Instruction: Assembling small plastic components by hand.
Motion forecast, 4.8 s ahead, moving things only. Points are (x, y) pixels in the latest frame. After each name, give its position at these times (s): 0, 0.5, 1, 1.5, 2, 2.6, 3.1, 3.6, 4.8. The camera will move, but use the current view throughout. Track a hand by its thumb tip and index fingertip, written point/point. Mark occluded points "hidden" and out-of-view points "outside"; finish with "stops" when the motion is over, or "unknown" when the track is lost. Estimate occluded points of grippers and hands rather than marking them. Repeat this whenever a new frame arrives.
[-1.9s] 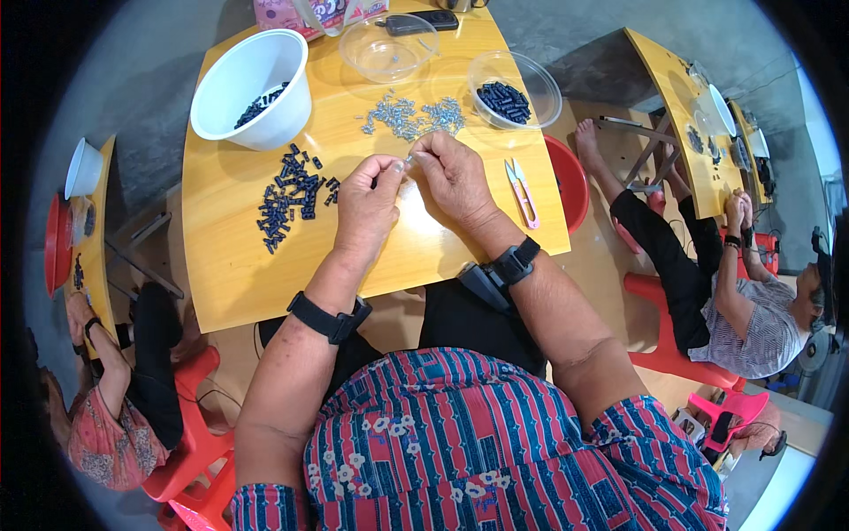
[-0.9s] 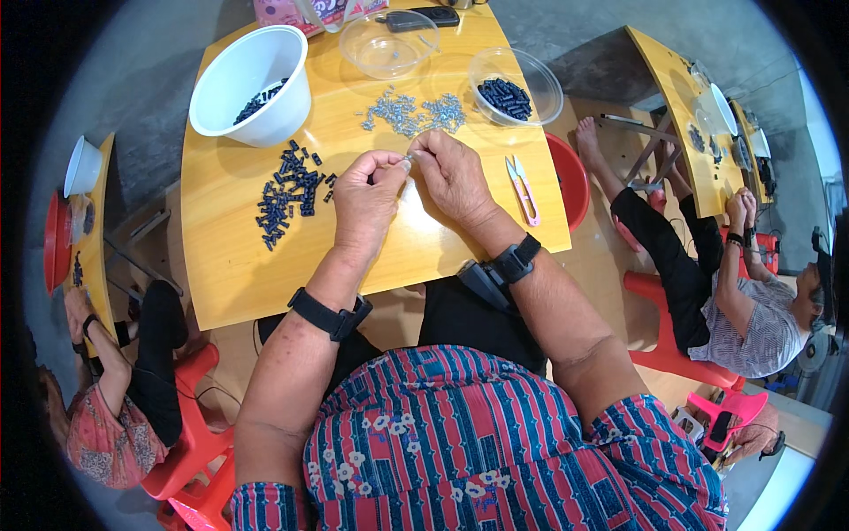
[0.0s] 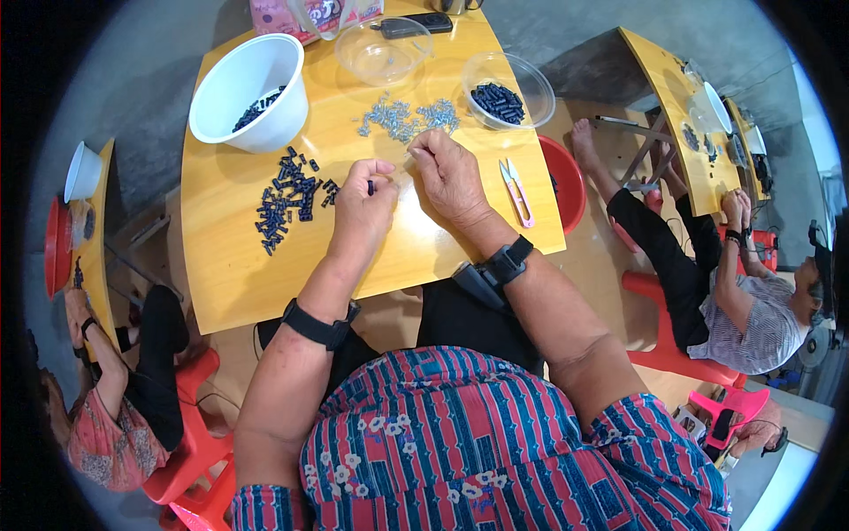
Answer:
small black plastic piece: (371, 187) (355, 226) (341, 246) (352, 242) (358, 247) (365, 248) (364, 248) (361, 249) (355, 245)
tiny silver metal clip: (410, 157) (416, 168) (417, 181) (375, 205) (356, 242) hidden hidden hidden hidden
left hand: (388, 185)/(394, 172) (369, 230)/(379, 218) (350, 250)/(359, 227) (353, 249)/(352, 235) (360, 257)/(351, 238) (364, 256)/(351, 233) (366, 255)/(351, 233) (364, 255)/(351, 233) (355, 251)/(349, 239)
right hand: (416, 151)/(419, 149) (422, 169)/(420, 176) (421, 179)/(409, 178) (381, 207)/(375, 200) (364, 238)/(359, 239) (365, 238)/(360, 243) (366, 239)/(362, 245) (363, 249)/(354, 241) (367, 244)/(357, 230)

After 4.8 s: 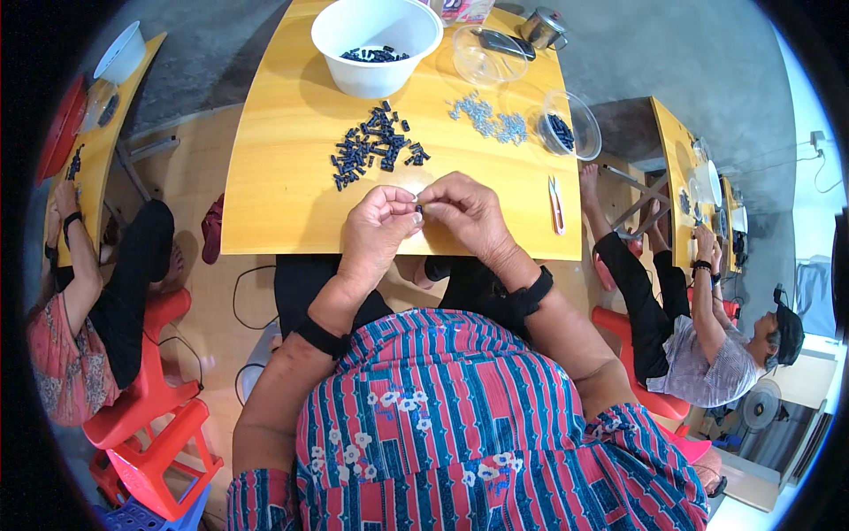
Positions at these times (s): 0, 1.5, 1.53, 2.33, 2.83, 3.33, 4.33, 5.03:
right hand: (430, 210)/(426, 195) (438, 209)/(435, 199) (438, 209)/(435, 199) (422, 205)/(414, 203) (429, 198)/(421, 198) (426, 200)/(422, 201) (420, 225)/(420, 197) (421, 222)/(419, 196)

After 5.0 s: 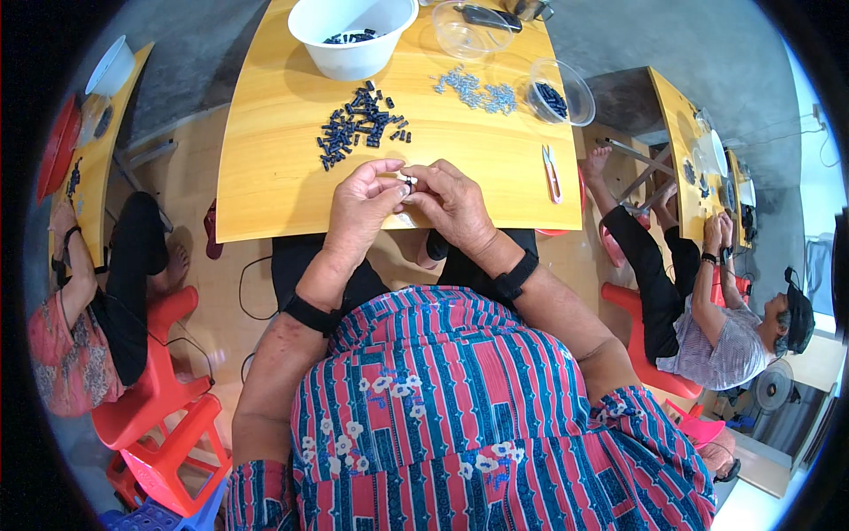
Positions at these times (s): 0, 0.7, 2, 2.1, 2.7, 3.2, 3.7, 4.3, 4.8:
small black plastic piece: (410, 183) (408, 187) (412, 190) (414, 190) (538, 94) hidden hidden hidden hidden
small black plastic piece: hidden hidden hidden hidden hidden hidden hidden (435, 124) (420, 178)
left hand: (405, 186)/(402, 165) (404, 186)/(405, 163) (420, 206)/(417, 175) (420, 204)/(417, 175) (413, 204)/(412, 168) (414, 208)/(418, 184) (419, 209)/(424, 188) (416, 206)/(421, 187) (411, 191)/(410, 183)
right hand: (411, 197)/(408, 172) (404, 205)/(407, 174) (411, 202)/(408, 178) (413, 202)/(407, 178) (534, 105)/(539, 92) (459, 116)/(450, 105) (399, 102)/(398, 101) (439, 132)/(430, 122) (422, 184)/(421, 162)

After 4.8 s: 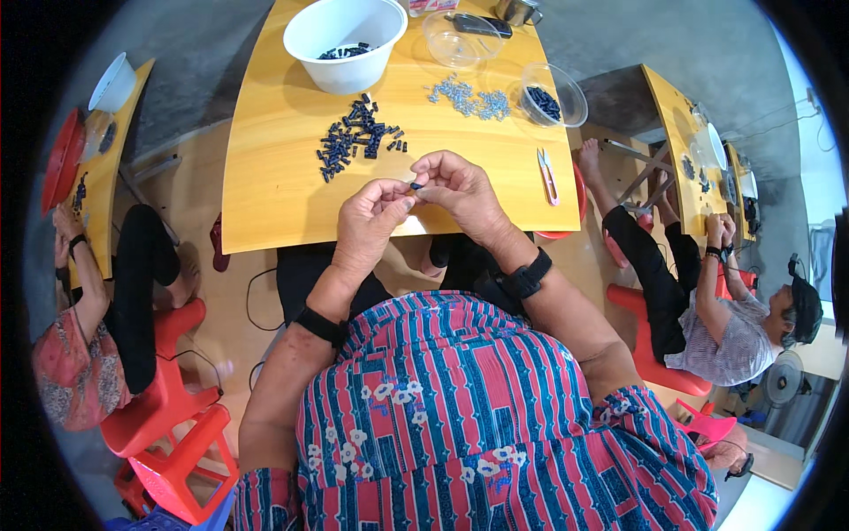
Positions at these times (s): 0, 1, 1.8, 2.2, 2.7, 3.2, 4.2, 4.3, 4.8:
small black plastic piece: (417, 186) (407, 192) (411, 197) (412, 197) (413, 193) (414, 191) (393, 201) (392, 202) (414, 187)
right hand: (418, 191)/(416, 170) (413, 193)/(410, 188) (476, 122)/(474, 118) (475, 126)/(473, 127) (462, 150)/(464, 150) (428, 185)/(421, 166) (413, 201)/(408, 187) (412, 203)/(408, 188) (425, 180)/(417, 166)

